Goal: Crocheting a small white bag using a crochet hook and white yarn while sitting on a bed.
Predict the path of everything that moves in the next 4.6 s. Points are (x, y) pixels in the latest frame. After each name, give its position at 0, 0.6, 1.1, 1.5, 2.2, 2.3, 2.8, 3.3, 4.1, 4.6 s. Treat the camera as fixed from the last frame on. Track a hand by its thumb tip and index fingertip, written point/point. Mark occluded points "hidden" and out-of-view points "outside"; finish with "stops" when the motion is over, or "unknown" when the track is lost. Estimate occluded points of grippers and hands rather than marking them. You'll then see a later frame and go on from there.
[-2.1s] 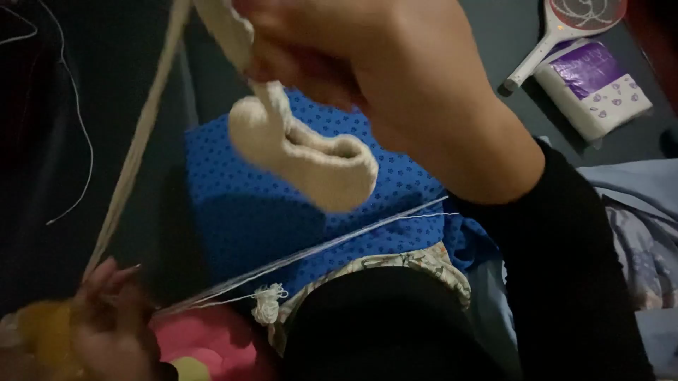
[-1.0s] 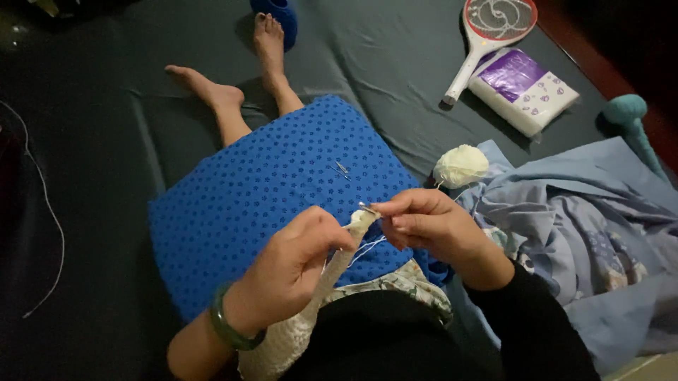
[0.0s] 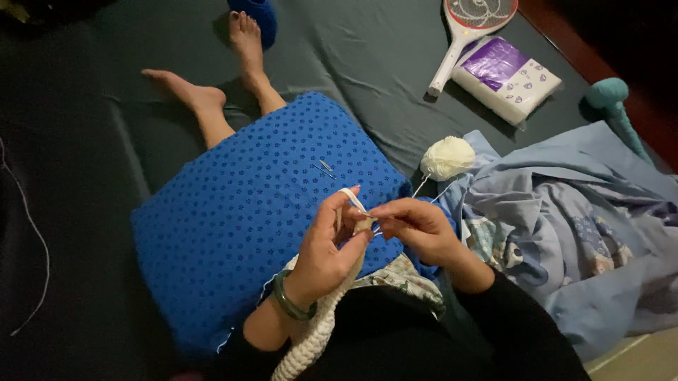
small white crocheted bag: (312, 333) (317, 335) (323, 335) (324, 335) (324, 322) stops
metal crochet hook: (373, 219) (380, 228) (368, 223) (363, 228) (333, 218) (336, 222) (333, 221) (335, 230) (344, 223) (345, 220)
left hand: (367, 236)/(354, 192) (373, 234)/(357, 194) (354, 229)/(339, 200) (353, 230)/(334, 200) (324, 209)/(305, 197) (313, 212)/(301, 202) (320, 212)/(307, 199) (328, 231)/(309, 209) (337, 229)/(300, 184) (335, 227)/(320, 186)
right hand: (384, 223)/(374, 210) (417, 221)/(385, 226) (402, 228)/(369, 224) (402, 232)/(369, 228) (358, 230)/(331, 212) (345, 232)/(324, 209) (344, 238)/(326, 209) (343, 240)/(326, 219) (354, 233)/(340, 215) (378, 235)/(349, 212)

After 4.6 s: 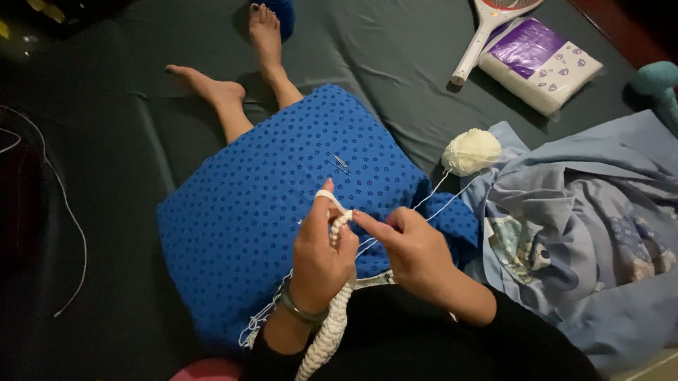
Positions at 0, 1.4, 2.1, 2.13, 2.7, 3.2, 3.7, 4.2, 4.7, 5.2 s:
small white crocheted bag: (334, 321) (334, 324) (333, 317) (333, 315) (322, 320) (252, 345) (187, 362) (316, 278) (333, 268) (300, 229)
metal crochet hook: (355, 219) (382, 222) (387, 235) (387, 237) (354, 213) (233, 227) outside (362, 169) (376, 196) (382, 219)
left hand: (344, 226)/(329, 184) (366, 232)/(346, 188) (368, 247)/(368, 200) (368, 248)/(369, 203) (332, 226)/(331, 170) (267, 244)/(195, 180) (73, 336)/(102, 350) (341, 196)/(312, 133) (354, 210)/(334, 160) (367, 233)/(351, 177)
right hand: (389, 234)/(359, 211) (392, 228)/(381, 216) (417, 239)/(397, 236) (416, 240)/(397, 237) (369, 216)/(341, 188) (266, 218)/(247, 218) outside (382, 188)/(374, 174) (393, 201)/(377, 191) (419, 205)/(386, 215)

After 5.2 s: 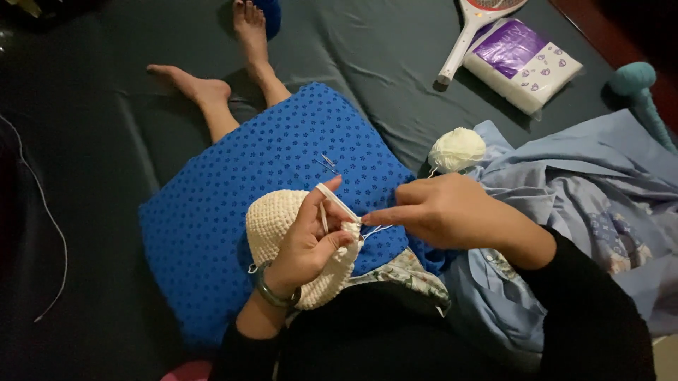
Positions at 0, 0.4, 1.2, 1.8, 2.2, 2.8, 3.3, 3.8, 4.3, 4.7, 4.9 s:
metal crochet hook: (364, 221) (375, 218) (364, 223) (365, 227) (367, 226) (357, 223) (390, 243) (383, 225) (387, 233) (388, 236) (389, 239)
left hand: (351, 235)/(334, 178) (361, 226)/(352, 180) (357, 233)/(318, 202) (354, 229)/(320, 206) (358, 232)/(294, 183) (346, 237)/(302, 181) (362, 244)/(349, 186) (378, 240)/(364, 219) (373, 239)/(347, 191) (370, 245)/(349, 192) (367, 248)/(353, 193)
right hand: (402, 207)/(369, 217) (407, 223)/(375, 221) (371, 233)/(359, 217) (374, 237)/(362, 222) (375, 236)/(364, 220) (389, 233)/(361, 223) (411, 247)/(382, 226) (394, 236)/(387, 226) (397, 243)/(393, 235) (401, 241)/(396, 236) (405, 247)/(400, 241)

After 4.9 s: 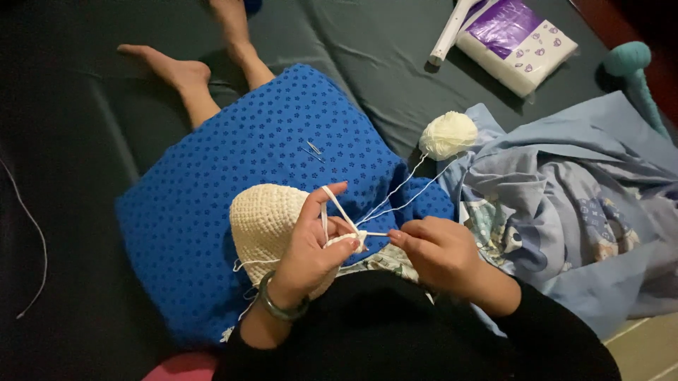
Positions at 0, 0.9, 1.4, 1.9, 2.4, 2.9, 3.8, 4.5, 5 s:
small white crocheted bag: (266, 231) (251, 230) (249, 236) (249, 236) (263, 231) (271, 231) (264, 231) stops
metal crochet hook: (380, 234) (359, 196) (341, 190) (344, 217) (354, 210) (361, 199) (346, 211) (354, 223) (353, 222)
left hand: (358, 243)/(343, 186) (350, 213)/(302, 153) (339, 219)/(289, 174) (344, 219)/(307, 175) (350, 214)/(337, 190) (354, 196)/(354, 191) (337, 206)/(309, 180) (341, 221)/(301, 184) (347, 225)/(298, 182)
right hand: (397, 242)/(392, 236) (374, 204)/(347, 177) (359, 202)/(339, 181) (382, 206)/(346, 215) (397, 211)/(357, 207) (393, 211)/(361, 198) (366, 225)/(346, 203) (362, 226)/(350, 212) (363, 226)/(349, 213)

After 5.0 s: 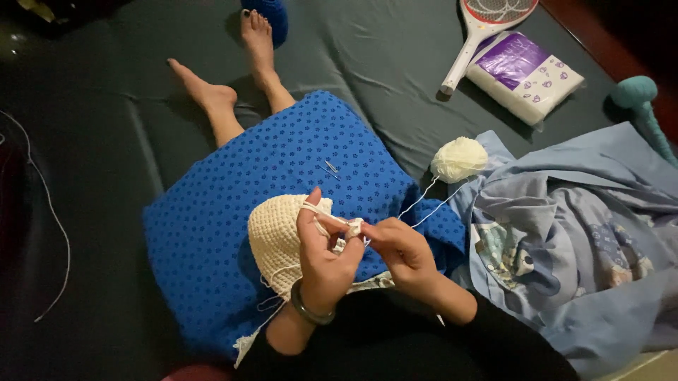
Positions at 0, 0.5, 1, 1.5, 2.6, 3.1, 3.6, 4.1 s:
metal crochet hook: (366, 233) (354, 232) (383, 229) (385, 235) (390, 234) (391, 245) (395, 244) (395, 242)
left hand: (359, 236)/(314, 194) (349, 237)/(312, 195) (354, 233)/(344, 191) (372, 246)/(369, 195) (375, 241)/(367, 205) (377, 249)/(374, 209) (373, 242)/(361, 202) (372, 242)/(362, 202)
right hand: (375, 238)/(361, 225) (377, 247)/(355, 222) (403, 238)/(366, 225) (431, 242)/(385, 233) (437, 246)/(396, 233) (436, 253)/(397, 245) (407, 253)/(384, 236) (405, 249)/(385, 230)

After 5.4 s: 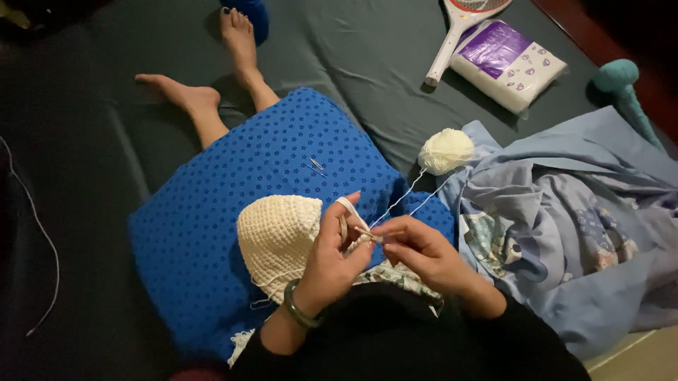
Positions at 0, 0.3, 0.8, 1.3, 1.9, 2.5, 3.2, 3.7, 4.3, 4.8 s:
small white crocheted bag: (278, 243) (276, 243) (281, 242) (278, 242) (308, 261) (301, 262) (271, 232) (268, 235) (271, 233) (274, 233)
metal crochet hook: (371, 235) (378, 238) (383, 232) (384, 232) (364, 200) (357, 197) (365, 193) (360, 196) (361, 215) (365, 216)
left hand: (368, 243)/(353, 196) (364, 244)/(346, 195) (372, 244)/(358, 221) (370, 242)/(344, 198) (319, 203)/(304, 180) (322, 211)/(328, 217) (351, 207)/(356, 185) (344, 206)/(345, 187) (351, 217)/(353, 205) (356, 216)/(359, 206)
right hand: (388, 247)/(373, 228) (402, 248)/(376, 232) (424, 250)/(387, 227) (401, 248)/(378, 220) (382, 215)/(361, 190) (385, 211)/(357, 190) (382, 201)/(365, 185) (373, 206)/(359, 191) (402, 212)/(364, 212) (403, 224)/(366, 217)

